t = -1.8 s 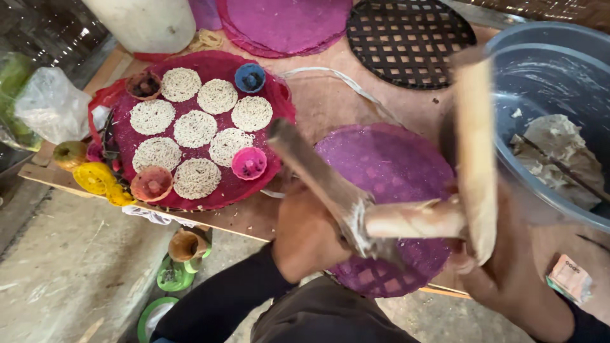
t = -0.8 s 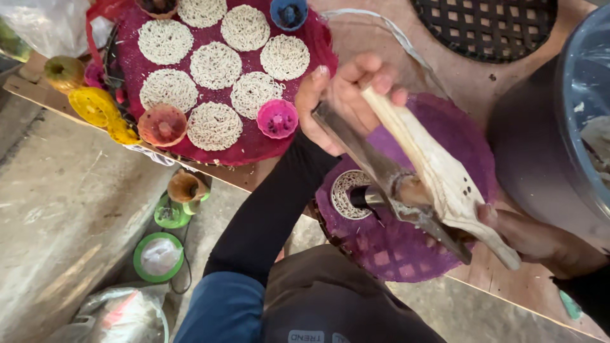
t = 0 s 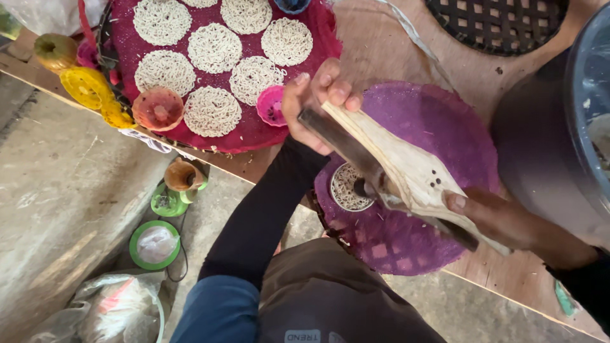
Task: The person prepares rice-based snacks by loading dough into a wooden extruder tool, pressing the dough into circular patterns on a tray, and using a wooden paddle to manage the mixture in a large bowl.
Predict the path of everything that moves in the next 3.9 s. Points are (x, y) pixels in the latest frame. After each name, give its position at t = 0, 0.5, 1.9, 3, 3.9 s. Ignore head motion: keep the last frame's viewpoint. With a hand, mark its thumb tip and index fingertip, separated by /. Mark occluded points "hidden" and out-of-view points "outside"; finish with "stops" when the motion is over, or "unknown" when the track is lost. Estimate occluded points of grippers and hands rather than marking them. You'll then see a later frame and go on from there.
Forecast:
dark wooden extruder barrel with handles: (381, 181) (400, 175) (359, 157) (417, 222) (413, 208)
pale wooden extruder plunger: (419, 179) (451, 178) (419, 161) (455, 229) (452, 222)
metal ring mold: (353, 187) (353, 187) (405, 234) (399, 229) (399, 229)
left hand: (301, 75)/(318, 86) (382, 215)/(421, 147) (403, 196)/(402, 143) (362, 115)/(388, 140) (364, 116)/(374, 138)
right hand: (446, 195)/(435, 226) (496, 225)/(451, 199) (389, 253)/(419, 201) (485, 253)/(452, 276) (471, 246)/(484, 278)

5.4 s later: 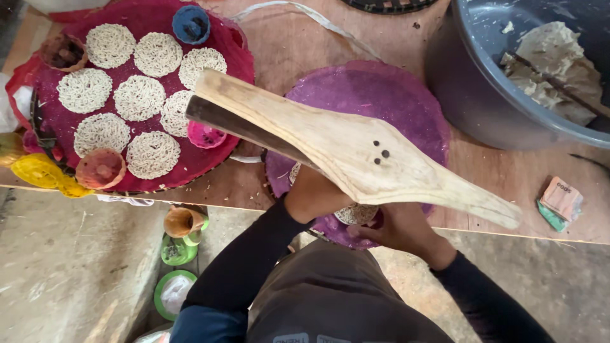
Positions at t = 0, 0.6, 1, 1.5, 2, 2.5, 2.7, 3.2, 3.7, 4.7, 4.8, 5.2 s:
dark wooden extruder barrel with handles: (310, 164) (316, 161) (303, 166) (397, 185) (366, 171) (385, 185) (352, 183) (305, 158) (301, 144) (354, 153) (349, 152) (376, 155)
pale wooden extruder plunger: (367, 155) (352, 143) (353, 145) (458, 166) (525, 195) (583, 120) (481, 112) (401, 147) (426, 169) (353, 86) (356, 85) (360, 87)
metal ring mold: (357, 205) (376, 201) (402, 188) stops
left hand: (373, 187)/(375, 157) (367, 177)/(367, 151) (371, 171)/(369, 146) (405, 163)/(409, 145) (367, 214)/(380, 175) (405, 218)/(420, 181) (398, 209)/(406, 163) (317, 131)/(340, 115) (315, 145)/(335, 131) (344, 145)/(337, 110) (342, 145)/(332, 109) (373, 126)/(346, 95)
right hand: (359, 229)/(364, 188) (372, 224)/(380, 174) (469, 185)/(501, 137) (481, 47)/(483, 21) (458, 155)/(458, 158) (604, 150)/(574, 136) outside/(596, 107) (462, 158)/(470, 115) (432, 198)/(414, 188) (510, 157)/(504, 144) (440, 182)/(443, 174) (460, 184)/(450, 173)

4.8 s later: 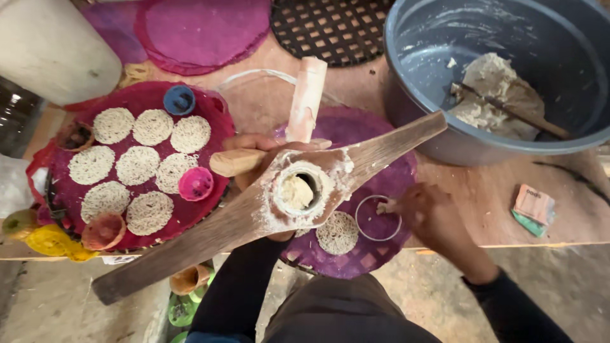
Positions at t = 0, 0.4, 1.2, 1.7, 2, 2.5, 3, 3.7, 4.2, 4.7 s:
dark wooden extruder barrel with handles: (299, 191) (323, 190) (346, 174) (361, 184) (365, 180) (358, 180) (355, 185) (349, 181) (339, 163) (351, 109)
pale wooden extruder plunger: (295, 138) (300, 139) (307, 121) (317, 121) (319, 118) (313, 120) (309, 126) (304, 123) (298, 115) (313, 73)
wooden dough paddle: (513, 111) (513, 111) (513, 111) (554, 57) (527, 32) (540, 68) (529, 77) (515, 85) (484, 89) (488, 84)
left hand: (291, 186)/(281, 159) (315, 168)/(291, 146) (341, 140)/(316, 132) (345, 143)/(321, 134) (347, 144)/(324, 134) (347, 143)/(322, 134) (341, 147)/(315, 138) (341, 147)/(313, 138) (343, 139)/(315, 129) (343, 81)/(313, 82)
right hand: (397, 207)/(399, 199) (414, 206)/(406, 197) (443, 122)/(440, 100) (524, 62)/(526, 65) (512, 38)/(517, 40) (534, 69)/(533, 75) (529, 69)/(531, 76) (505, 85)/(500, 88) (485, 91)/(478, 88) (539, 78)/(517, 67)

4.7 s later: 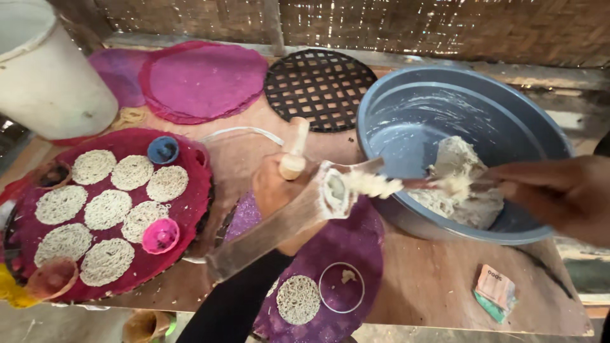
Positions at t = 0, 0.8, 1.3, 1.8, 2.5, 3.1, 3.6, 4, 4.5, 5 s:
dark wooden extruder barrel with handles: (326, 193) (314, 204) (288, 189) (307, 198) (270, 183) (223, 228) (255, 302) (277, 334) (399, 262) (368, 244)
pale wooden extruder plunger: (294, 157) (275, 163) (252, 159) (263, 158) (274, 145) (338, 269) (381, 318) (324, 335) (455, 281) (415, 255)
wooden dough paddle: (453, 185) (324, 181) (362, 217) (403, 213) (492, 196) (431, 203) stops
left hand: (320, 167)/(292, 165) (303, 180)/(312, 172) (295, 164)/(270, 165) (302, 166)/(268, 164) (280, 164)/(259, 157) (250, 229)/(258, 198) (273, 327)/(272, 296) outside/(284, 341) outside outside
right hand: (497, 188)/(479, 173) (365, 247)/(366, 216) (406, 268)/(398, 243) (478, 254)/(464, 225) (503, 218)/(496, 196) (448, 279)/(400, 255) outside/(379, 290) outside/(336, 339) outside/(404, 310) (414, 322)/(374, 278)

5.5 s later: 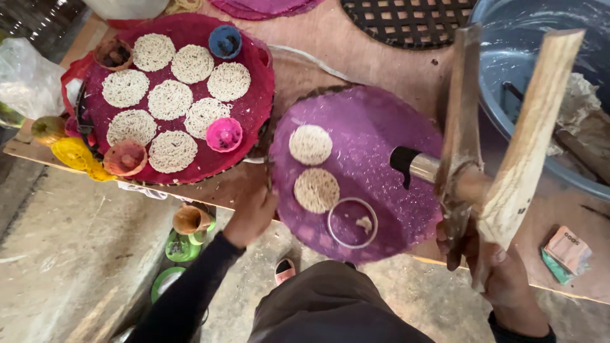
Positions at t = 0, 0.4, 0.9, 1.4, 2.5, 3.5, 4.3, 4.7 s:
dark wooden extruder barrel with handles: (457, 176) (398, 181) (291, 201) (273, 204) (332, 194) (310, 179) (331, 167) (272, 146)
pale wooden extruder plunger: (510, 191) (438, 190) (352, 209) (320, 192) (359, 185) (341, 177) (368, 167) (332, 144)
round tray with purple mesh: (358, 173) (358, 158) (362, 156) stops
left hand: (277, 194)/(276, 198) (283, 169)/(267, 157) (347, 221)/(325, 167) (328, 212)/(306, 172) (244, 109)/(264, 123) (237, 111)/(250, 127) (239, 105)/(279, 92) (354, 174)/(341, 143)
right hand: (501, 248)/(451, 215) (450, 241)/(423, 232) (419, 225)/(388, 212) (422, 188)/(405, 160) (389, 189)/(388, 224) (362, 190)/(385, 211) (386, 186)/(400, 200) (365, 209)/(359, 182)

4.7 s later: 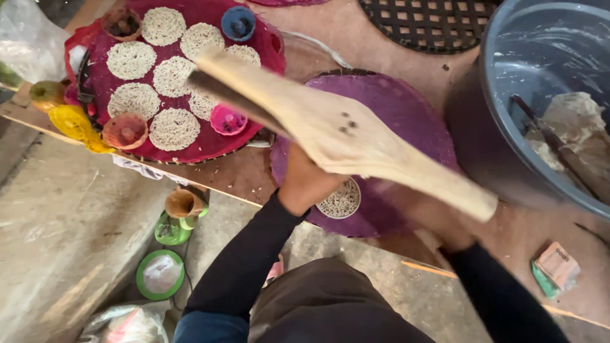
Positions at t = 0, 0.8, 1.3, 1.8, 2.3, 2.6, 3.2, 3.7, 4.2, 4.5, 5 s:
dark wooden extruder barrel with handles: (281, 131) (281, 164) (393, 175) (380, 179) (401, 178) (356, 196) (418, 193) (408, 200) (413, 202) (402, 171) (466, 88)
pale wooden extruder plunger: (343, 135) (323, 147) (462, 197) (551, 192) (569, 131) (416, 110) (423, 102) (399, 111) (421, 115) (418, 84) (443, 21)
metal ring mold: (337, 196) (385, 198) (389, 196) stops
wooden dough paddle: (562, 151) (562, 151) (562, 151) (562, 151) (562, 151) (562, 151) (571, 149) outside outside outside outside
left hand: (362, 167)/(352, 135) (346, 166)/(325, 142) (423, 179)/(425, 156) (378, 203)/(379, 179) (402, 199)/(408, 168) (423, 189)/(425, 159) (384, 169)/(376, 116) (358, 167)/(357, 122) (367, 160)/(370, 125) (391, 140)/(380, 112) (475, 45)/(442, 37)
right hand: (368, 204)/(363, 176) (394, 216)/(404, 157) (553, 27)/(512, 44) (499, 136)/(522, 120) (598, 79)/(592, 80) (563, 96)/(546, 101) (568, 149)/(572, 146) outside (556, 159)/(562, 170) (568, 176)/(570, 195) outside

